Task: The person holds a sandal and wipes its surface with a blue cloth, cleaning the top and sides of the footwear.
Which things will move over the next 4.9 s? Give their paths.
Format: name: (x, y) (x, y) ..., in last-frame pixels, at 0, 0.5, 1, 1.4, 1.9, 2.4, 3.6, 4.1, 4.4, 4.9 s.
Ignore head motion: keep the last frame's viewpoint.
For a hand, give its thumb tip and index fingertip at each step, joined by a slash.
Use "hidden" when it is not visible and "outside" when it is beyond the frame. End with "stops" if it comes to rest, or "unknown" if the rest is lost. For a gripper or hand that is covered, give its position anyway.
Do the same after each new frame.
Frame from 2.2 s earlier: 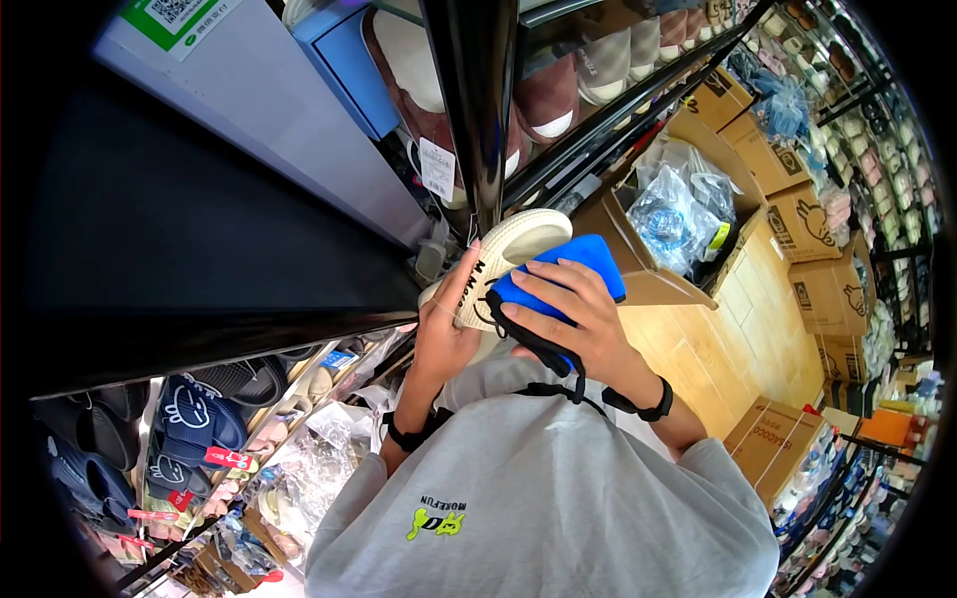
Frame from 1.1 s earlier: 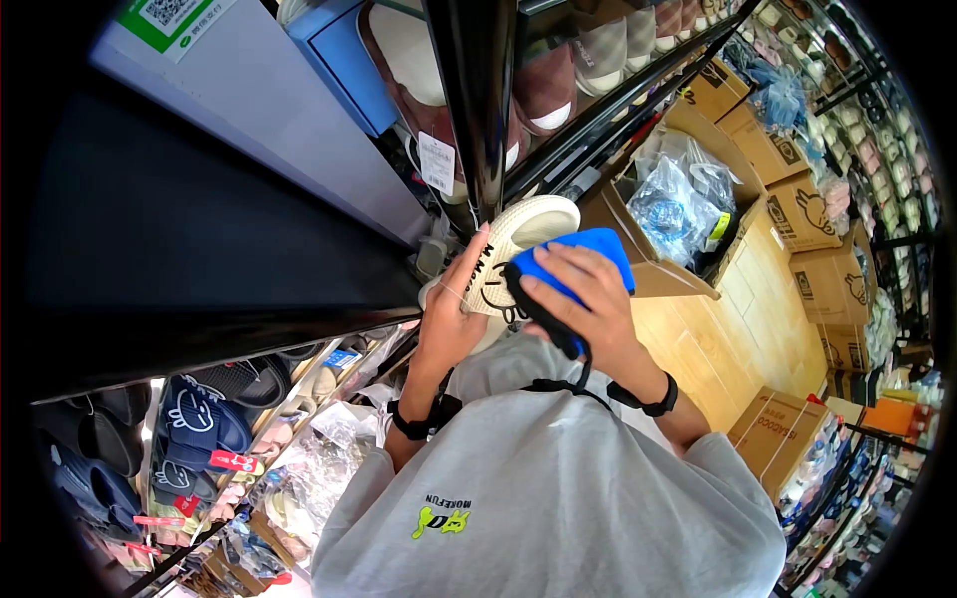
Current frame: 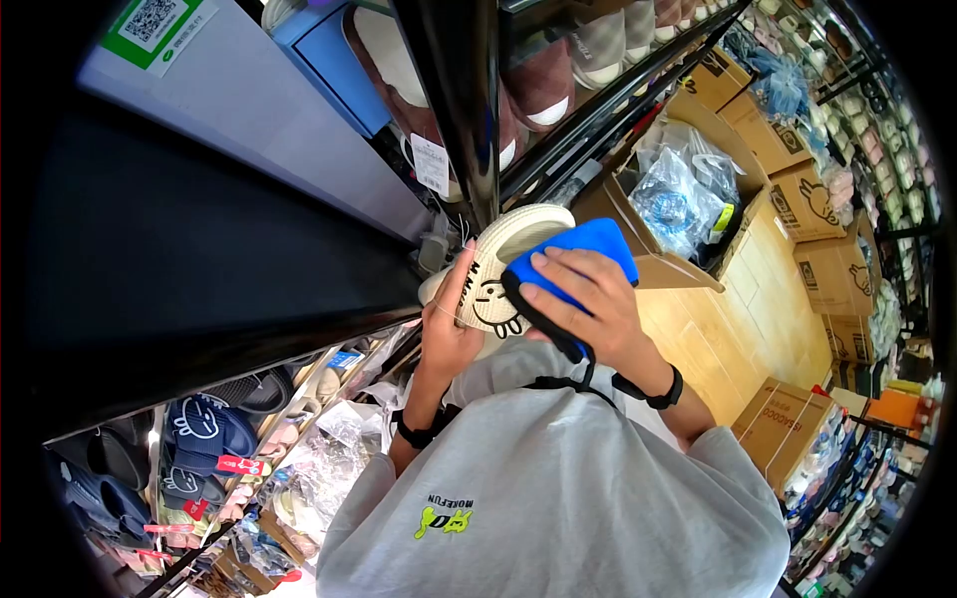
blue cloth with black trim: (571, 277) (555, 297) (550, 286) (551, 284) (563, 276) (565, 280) (548, 295) (537, 301) (545, 282) (538, 295)
left hand: (481, 294)/(465, 237) (486, 294)/(469, 235) (475, 293)/(463, 232) (475, 295)/(471, 229) (485, 292)/(482, 232) (488, 297)/(494, 233) (475, 305)/(483, 239) (476, 302)/(469, 233) (462, 300)/(459, 234) (464, 310)/(461, 237)
right hand: (529, 328)/(523, 285) (517, 355)/(499, 329) (515, 344)/(492, 316) (511, 338)/(493, 304) (524, 321)/(514, 276) (517, 328)/(509, 284) (503, 351)/(489, 313) (501, 361)/(477, 334) (504, 342)/(488, 301) (501, 347)/(479, 314)

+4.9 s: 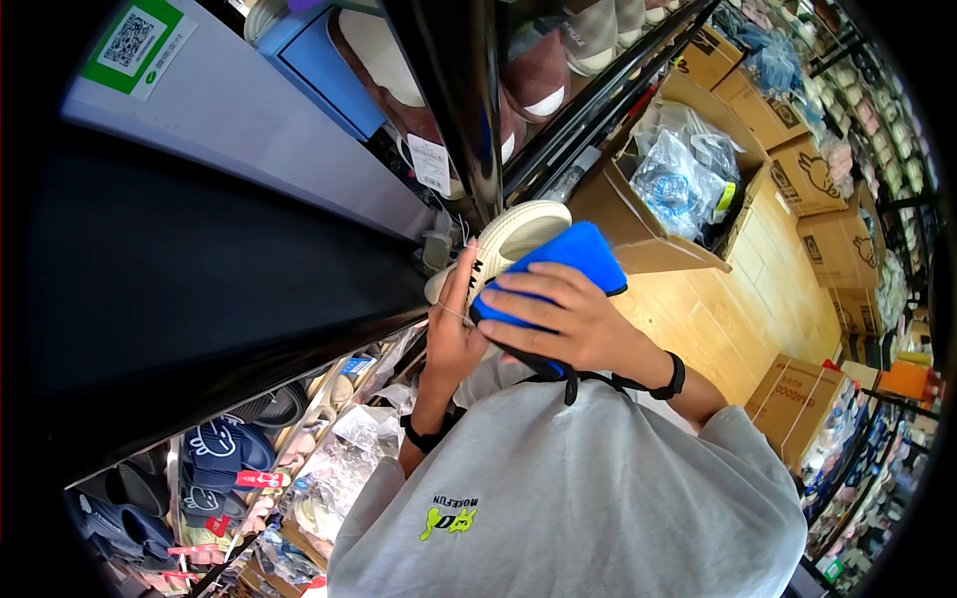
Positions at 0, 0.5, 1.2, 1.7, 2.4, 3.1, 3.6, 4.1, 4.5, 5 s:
blue cloth with black trim: (549, 290) (557, 286) (558, 294) (560, 283) (554, 293) (560, 278) (561, 287) (558, 289) (560, 286) (572, 276)
left hand: (474, 308)/(465, 235) (486, 295)/(470, 233) (487, 302)/(474, 234) (483, 300)/(474, 236) (486, 298)/(469, 238) (482, 301)/(468, 239) (478, 308)/(476, 239) (484, 302)/(479, 240) (483, 305)/(482, 236) (492, 300)/(487, 239)
right hand: (514, 345)/(490, 313) (522, 347)/(501, 319) (520, 350)/(499, 319) (524, 341)/(501, 310) (514, 356)/(495, 333) (522, 338)/(505, 302) (519, 343)/(501, 311) (519, 342)/(496, 312) (521, 340)/(500, 307) (532, 335)/(515, 300)

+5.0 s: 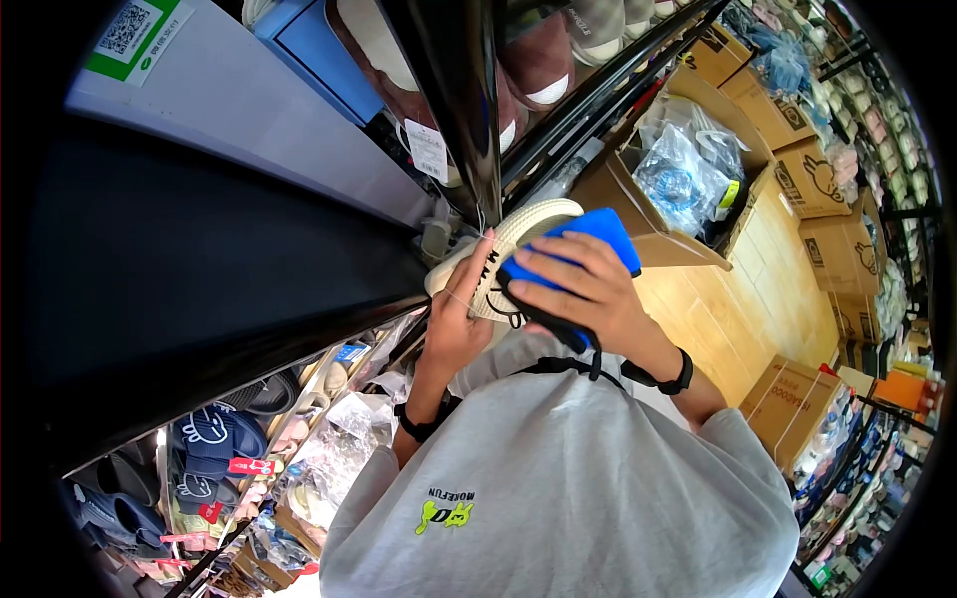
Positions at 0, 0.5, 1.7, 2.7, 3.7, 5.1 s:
blue cloth with black trim: (570, 269) (582, 266) (586, 273) (589, 271) (579, 277) (595, 274)
left hand: (487, 290)/(484, 228) (496, 295)/(501, 225) (494, 290)/(496, 229) (494, 287)/(496, 226) (495, 288)/(492, 223) (506, 287)/(507, 223)
right hand: (527, 328)/(510, 292) (535, 315)/(526, 269) (538, 325)/(527, 283) (546, 321)/(536, 275) (538, 328)/(523, 289) (552, 316)/(547, 268)

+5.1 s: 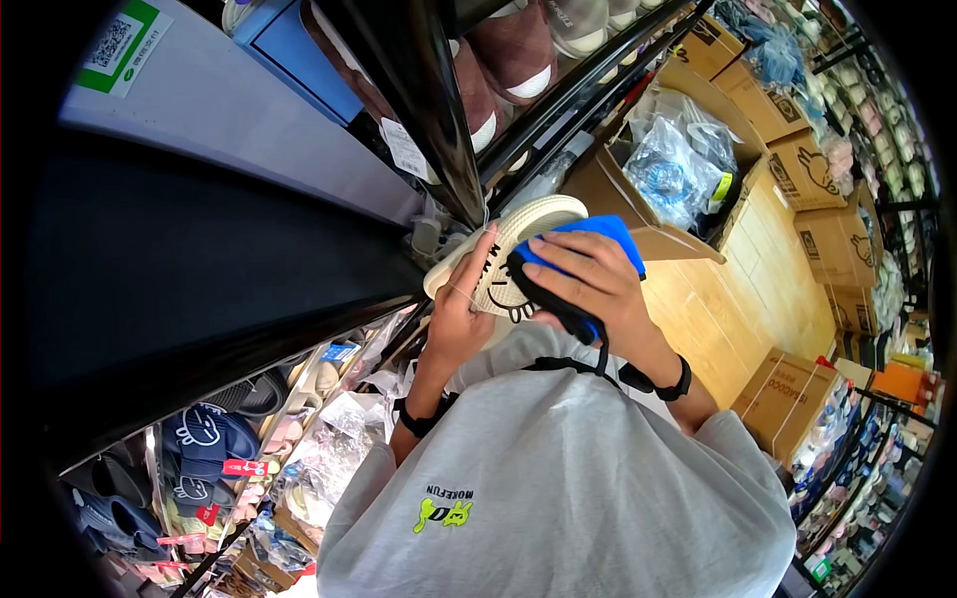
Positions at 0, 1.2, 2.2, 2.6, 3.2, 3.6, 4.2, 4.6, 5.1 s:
cream sandal with rabbit print: (501, 256) (494, 251) (486, 242) stops
blue cloth with black trim: (577, 269) (570, 262) (558, 251) stops
left hand: (490, 284)/(489, 219) (485, 279)/(477, 217) (475, 274)/(468, 211) (475, 280)/(472, 211) (473, 286)/(474, 213) (475, 286)/(474, 215) (480, 279)/(481, 212) stops
right hand: (535, 313)/(527, 264) (527, 300)/(520, 250) (518, 304)/(502, 260) (519, 308)/(504, 265) (518, 312)/(502, 272) (528, 301)/(514, 255) (524, 310)/(510, 270) (523, 303)/(509, 262) (519, 303)/(505, 263)

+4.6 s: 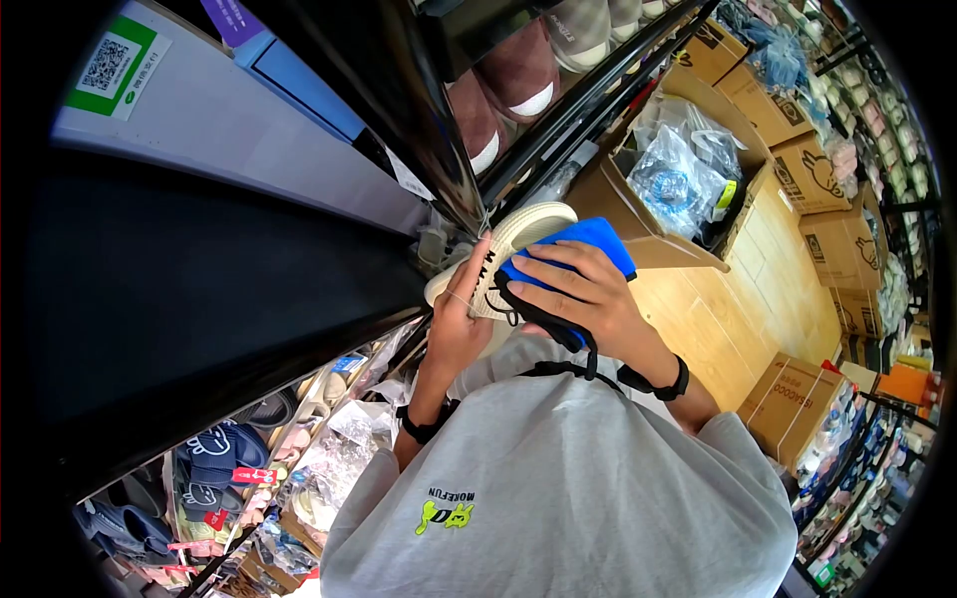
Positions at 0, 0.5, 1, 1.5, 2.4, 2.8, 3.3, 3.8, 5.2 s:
right hand: (526, 322)/(512, 284) (522, 322)/(508, 285) (522, 322)/(508, 285) (530, 309)/(523, 260) stops

